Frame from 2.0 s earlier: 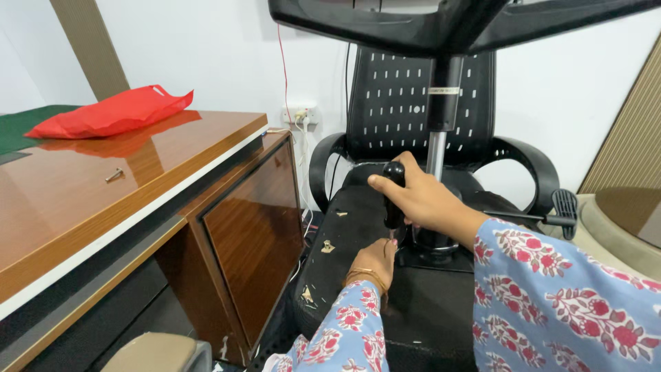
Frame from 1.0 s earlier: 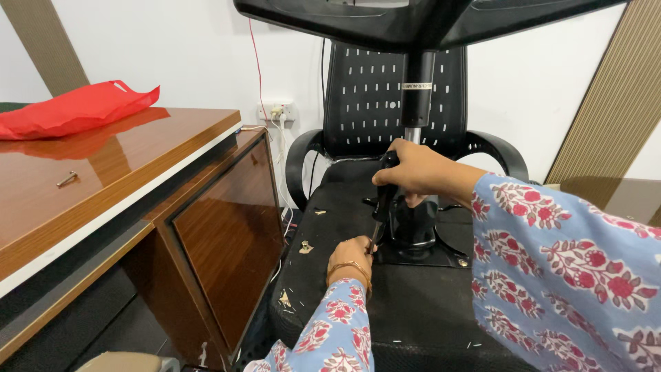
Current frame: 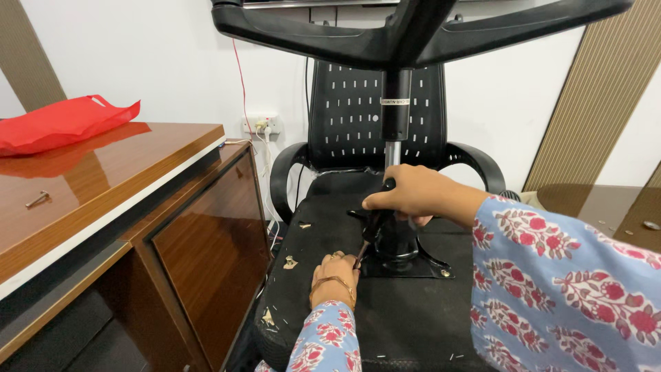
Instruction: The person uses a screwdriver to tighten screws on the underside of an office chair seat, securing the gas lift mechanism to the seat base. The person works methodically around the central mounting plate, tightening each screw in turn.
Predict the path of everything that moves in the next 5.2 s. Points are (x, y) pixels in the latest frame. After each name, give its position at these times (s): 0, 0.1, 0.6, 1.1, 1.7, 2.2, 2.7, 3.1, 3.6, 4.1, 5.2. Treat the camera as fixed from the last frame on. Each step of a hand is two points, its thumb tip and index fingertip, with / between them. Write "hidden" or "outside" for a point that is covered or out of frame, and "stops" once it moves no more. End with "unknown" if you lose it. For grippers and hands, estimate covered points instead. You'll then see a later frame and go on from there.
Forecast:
black-handled screwdriver: (375, 222) (376, 223) (374, 223) (378, 225) (374, 223) (374, 224) (377, 225) (377, 226) (381, 226) (381, 228) (479, 216)
left hand: (357, 272)/(354, 267) (357, 271)/(354, 266) (358, 271)/(356, 263) (358, 267)/(356, 264) (357, 265)/(354, 265) (359, 265)/(355, 263) (359, 265)/(354, 263) (359, 266)/(354, 263) (359, 264)/(355, 264) (358, 263)/(352, 265) (441, 272)/(454, 254)
right hand: (367, 207)/(393, 206) (370, 207)/(396, 202) (372, 217)/(384, 199) (379, 217)/(390, 194) (365, 218)/(364, 190) (367, 220)/(378, 193) (385, 208)/(391, 201) (382, 211)/(399, 206) (389, 227)/(385, 195) (382, 229)/(379, 191) (481, 184)/(494, 174)

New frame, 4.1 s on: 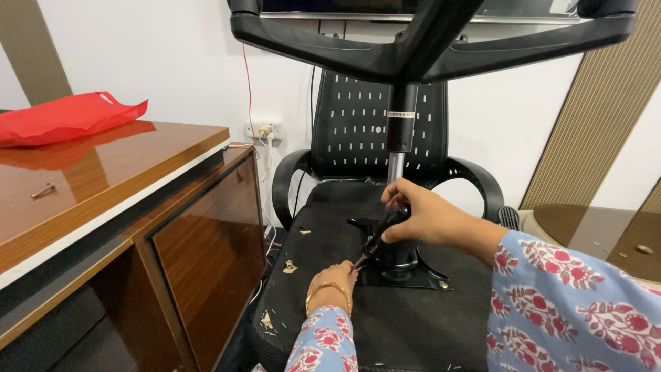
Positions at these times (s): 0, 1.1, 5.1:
black-handled screwdriver: (379, 237) (475, 230) (482, 239)
left hand: (354, 272)/(348, 274) (435, 284)/(449, 267) unknown
right hand: (380, 238)/(379, 200) (478, 199)/(490, 190) (480, 220)/(477, 193)

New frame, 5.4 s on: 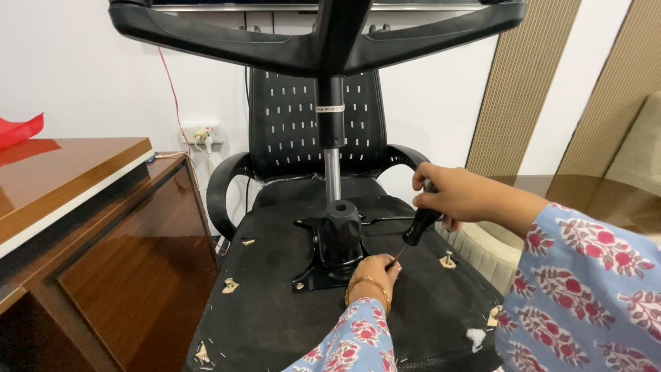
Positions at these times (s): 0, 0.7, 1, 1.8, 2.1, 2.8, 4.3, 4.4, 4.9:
black-handled screwdriver: (418, 224) (404, 220) (406, 216) (403, 217) (405, 213) (410, 217) stops
right hand: (420, 207)/(426, 190) (397, 201)/(411, 185) (402, 205)/(405, 193) (391, 186)/(412, 182) (403, 192)/(419, 171) (399, 186)/(417, 177) (399, 198)/(406, 181) (398, 195)/(400, 184) (398, 198)/(420, 169)

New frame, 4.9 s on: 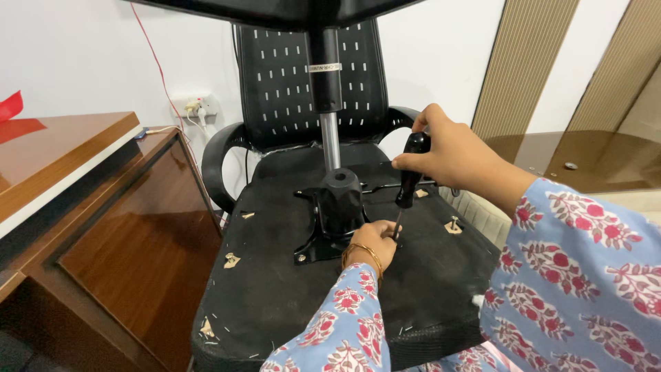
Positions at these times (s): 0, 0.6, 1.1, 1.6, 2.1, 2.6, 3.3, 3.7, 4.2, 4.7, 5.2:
black-handled screwdriver: (408, 186) (408, 186) (415, 183) (409, 180) (404, 189) (412, 191) (427, 199) (422, 193) (420, 194) (411, 185) (410, 183)
left hand: (387, 239)/(398, 228) (397, 236)/(400, 231) (402, 238)/(401, 234) (400, 237)/(396, 234) (399, 238)/(395, 236) (400, 240)/(397, 236) (394, 241)/(397, 235) (389, 242)/(400, 232) (390, 241)/(400, 232) (395, 236)/(399, 231) (397, 235)/(398, 232)
right hand: (399, 164)/(423, 131) (395, 155)/(416, 136) (403, 149)/(429, 134) (399, 153)/(417, 142) (396, 167)/(416, 160) (402, 168)/(421, 157) (428, 191)/(431, 169) (421, 175)/(434, 153) (419, 175)/(431, 149) (401, 161)/(424, 151) (407, 167)/(423, 135)

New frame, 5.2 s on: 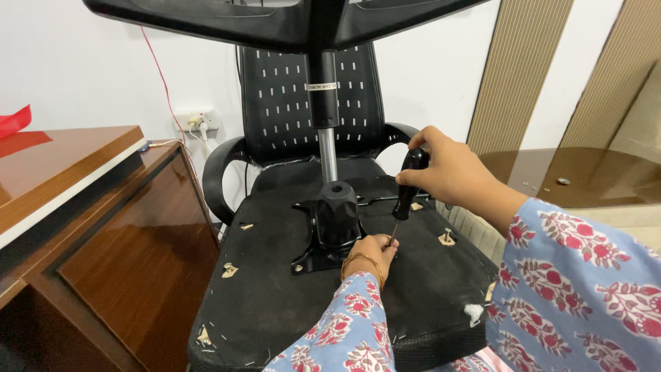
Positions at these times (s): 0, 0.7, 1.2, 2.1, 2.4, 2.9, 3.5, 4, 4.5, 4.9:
right hand: (403, 180)/(419, 150) (408, 180)/(410, 153) (401, 173)/(421, 164) (405, 171)/(419, 164) (407, 176)/(413, 157) (406, 173)/(428, 137) (396, 175)/(417, 160) (414, 172)/(429, 151) (401, 172)/(422, 150) (397, 174)/(412, 161)

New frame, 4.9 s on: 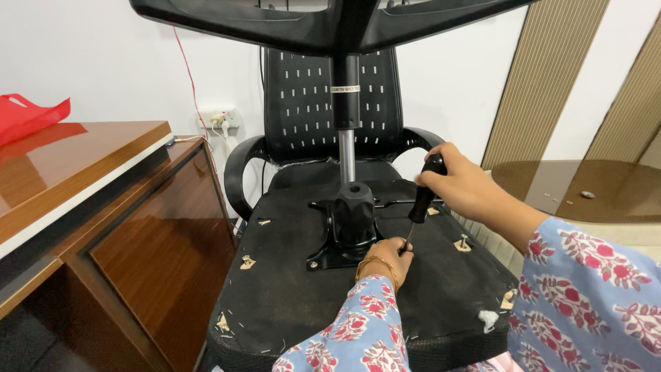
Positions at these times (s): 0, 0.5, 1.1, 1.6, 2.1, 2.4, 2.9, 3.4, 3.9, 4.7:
black-handled screwdriver: (422, 200) (422, 197) (423, 197) (421, 201) (422, 198) (422, 201) (426, 200) (421, 205) (433, 212) (436, 199)
right hand: (415, 176)/(431, 163) (424, 177)/(435, 148) (421, 176)/(437, 154) (407, 174)/(417, 165) (424, 172)/(421, 158) (415, 178)/(428, 166) (417, 184)/(433, 168) (413, 183)/(426, 172) (437, 213)/(427, 182) (439, 188)/(445, 167)

